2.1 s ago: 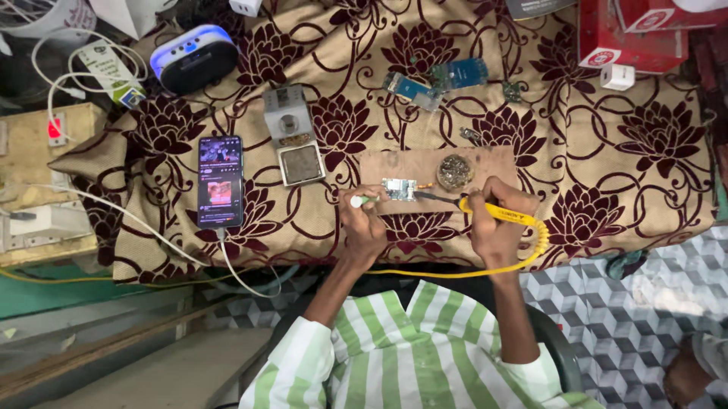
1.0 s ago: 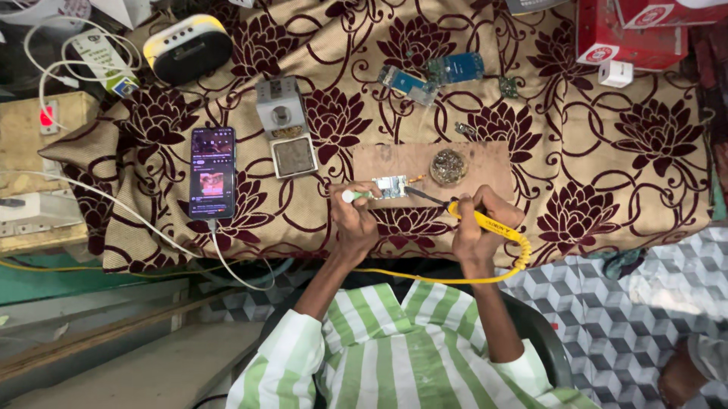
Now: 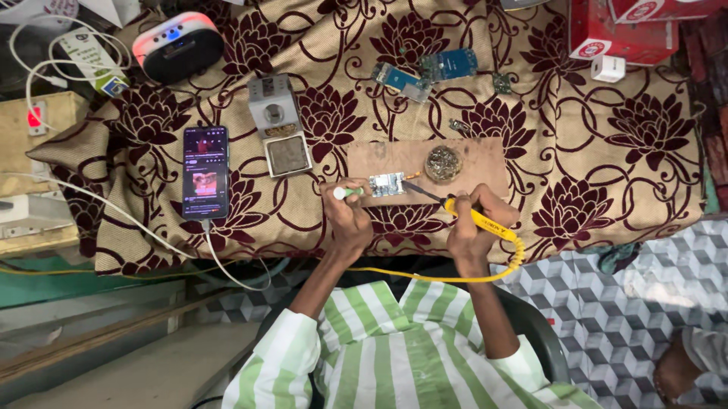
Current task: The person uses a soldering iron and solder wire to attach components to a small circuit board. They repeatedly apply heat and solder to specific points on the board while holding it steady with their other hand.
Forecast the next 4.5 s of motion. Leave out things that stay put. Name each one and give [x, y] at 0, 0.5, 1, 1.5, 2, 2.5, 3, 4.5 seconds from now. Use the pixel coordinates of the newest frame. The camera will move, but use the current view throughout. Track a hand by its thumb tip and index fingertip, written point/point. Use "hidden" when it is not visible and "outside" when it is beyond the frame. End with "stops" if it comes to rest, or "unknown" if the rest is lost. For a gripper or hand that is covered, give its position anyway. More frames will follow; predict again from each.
yellow soldering iron: [460, 210] [463, 214] [458, 211] [457, 208] [464, 220] [461, 225] [469, 238] [512, 256]
green and white screwdriver: [348, 192] [350, 196] [348, 195] [347, 195] [348, 191] [357, 185] [356, 199] [393, 186]
small circuit board with orange ribbon: [387, 184] [389, 187] [388, 186] [387, 187] [389, 187] [390, 188] [396, 186] [409, 189]
left hand: [353, 195]/[354, 188] [355, 196]/[356, 190] [352, 195]/[354, 189] [353, 195]/[355, 190] [354, 192]/[352, 180] [360, 185]/[364, 182] [359, 196]/[361, 189] [401, 188]/[396, 181]
right hand: [465, 194]/[470, 217] [464, 198]/[473, 222] [457, 194]/[469, 216] [452, 190]/[466, 209] [464, 202]/[475, 222] [454, 209]/[471, 227] [478, 225]/[475, 240] [531, 252]/[521, 266]

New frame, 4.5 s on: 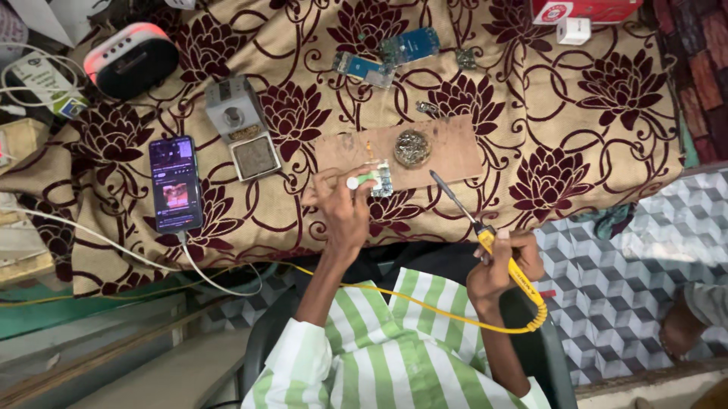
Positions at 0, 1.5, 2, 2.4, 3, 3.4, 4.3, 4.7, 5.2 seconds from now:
yellow soldering iron: [488, 239] [495, 236] [503, 240] [497, 241] [497, 231] [493, 228] [476, 184] [473, 190] [473, 178]
green and white screwdriver: [363, 178] [340, 196] [320, 196] [318, 177] [333, 185] [341, 179] [345, 190] [348, 192] [350, 191]
small circuit board with orange ribbon: [380, 180] [360, 173] [352, 173] [363, 174] [367, 174] stops
left hand: [372, 179]/[366, 173] [344, 195]/[343, 190] [320, 197]/[322, 189] [318, 181]/[318, 172] [336, 185]/[339, 180] [341, 192]/[341, 177] [345, 199]/[346, 179] [348, 203]/[356, 181] [351, 193]/[353, 181]
right hand: [507, 234]/[499, 248] [523, 238]/[506, 244] [534, 245]/[512, 245] [524, 255]/[506, 250] [501, 240]/[508, 226] [491, 236]/[500, 217] [487, 176]/[482, 182] [484, 181]/[480, 192] [487, 168]/[479, 178]

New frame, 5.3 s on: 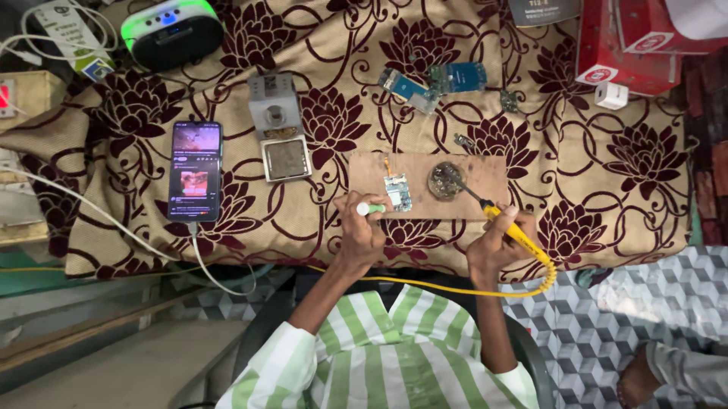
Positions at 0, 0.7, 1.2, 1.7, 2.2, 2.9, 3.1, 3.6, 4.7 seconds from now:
yellow soldering iron: [496, 215] [497, 219] [502, 222] [472, 224] [467, 226] [470, 226] [471, 224] [474, 224] [456, 233]
right hand: [513, 208]/[502, 215] [516, 213]/[503, 220] [531, 217]/[507, 224] [496, 223]/[476, 222] [489, 221]/[474, 220] [493, 221]/[479, 225] [496, 217]/[481, 224] [498, 218]/[481, 224] [471, 227]/[464, 230]

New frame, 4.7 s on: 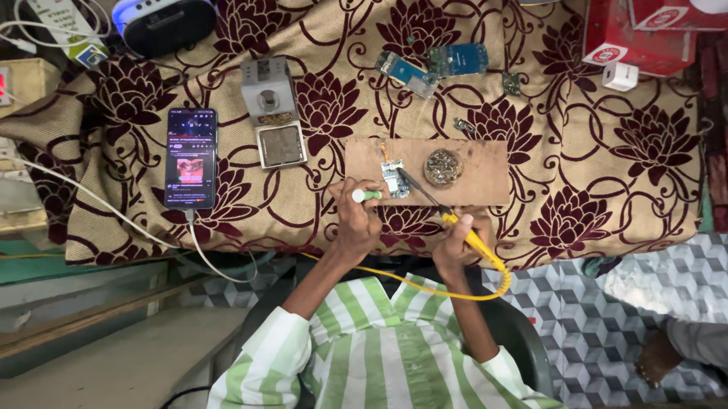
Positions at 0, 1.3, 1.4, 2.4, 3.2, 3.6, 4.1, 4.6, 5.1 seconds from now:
yellow soldering iron: [454, 222] [474, 218] [475, 215] [469, 194] [436, 146] [432, 144] [435, 145] [445, 169] [448, 180]
right hand: [469, 215]/[462, 219] [491, 218]/[490, 211] [488, 214]/[485, 209] [483, 186]/[477, 191] [417, 146]/[430, 151] [411, 150]/[423, 141] [418, 146]/[433, 143] [433, 174]/[433, 160] [432, 180]/[432, 176]

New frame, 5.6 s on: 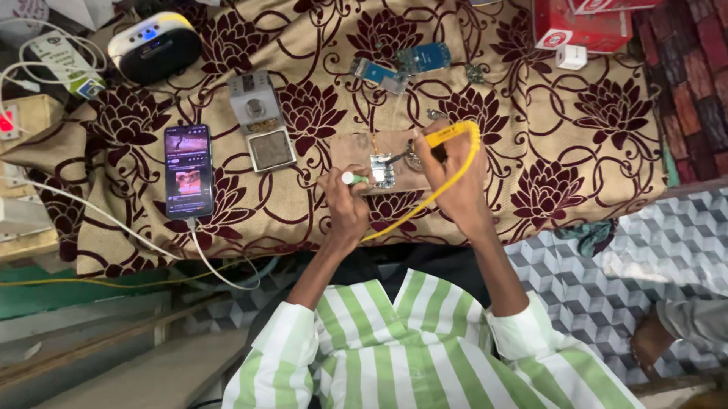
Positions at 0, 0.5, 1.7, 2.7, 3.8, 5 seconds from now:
yellow soldering iron: [433, 139] [487, 182] [459, 202] [451, 195] [434, 142] [449, 179]
right hand: [415, 136]/[425, 132] [497, 181]/[495, 180] [472, 200]/[464, 197] [460, 193]/[456, 190] [420, 135]/[430, 143] [456, 169]/[452, 176]

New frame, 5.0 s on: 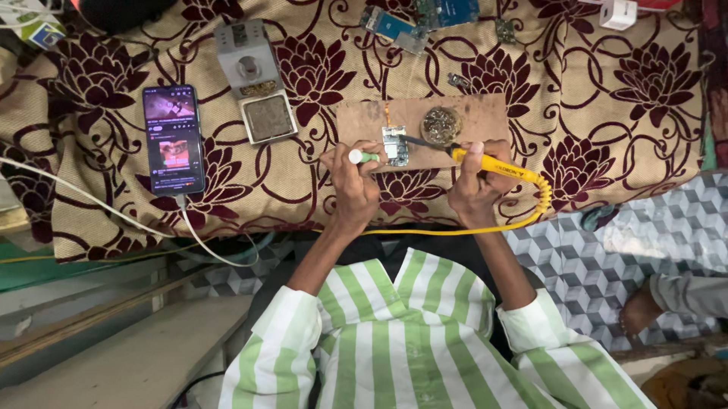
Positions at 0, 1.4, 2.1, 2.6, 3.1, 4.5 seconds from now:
yellow soldering iron: [466, 157] [452, 130] [494, 181] [492, 169] [499, 174] [473, 171]
right hand: [476, 146]/[470, 153] [434, 125]/[449, 129] [496, 188]/[501, 178] [500, 173]/[500, 167] [518, 174]/[508, 174] [492, 172]/[482, 169]

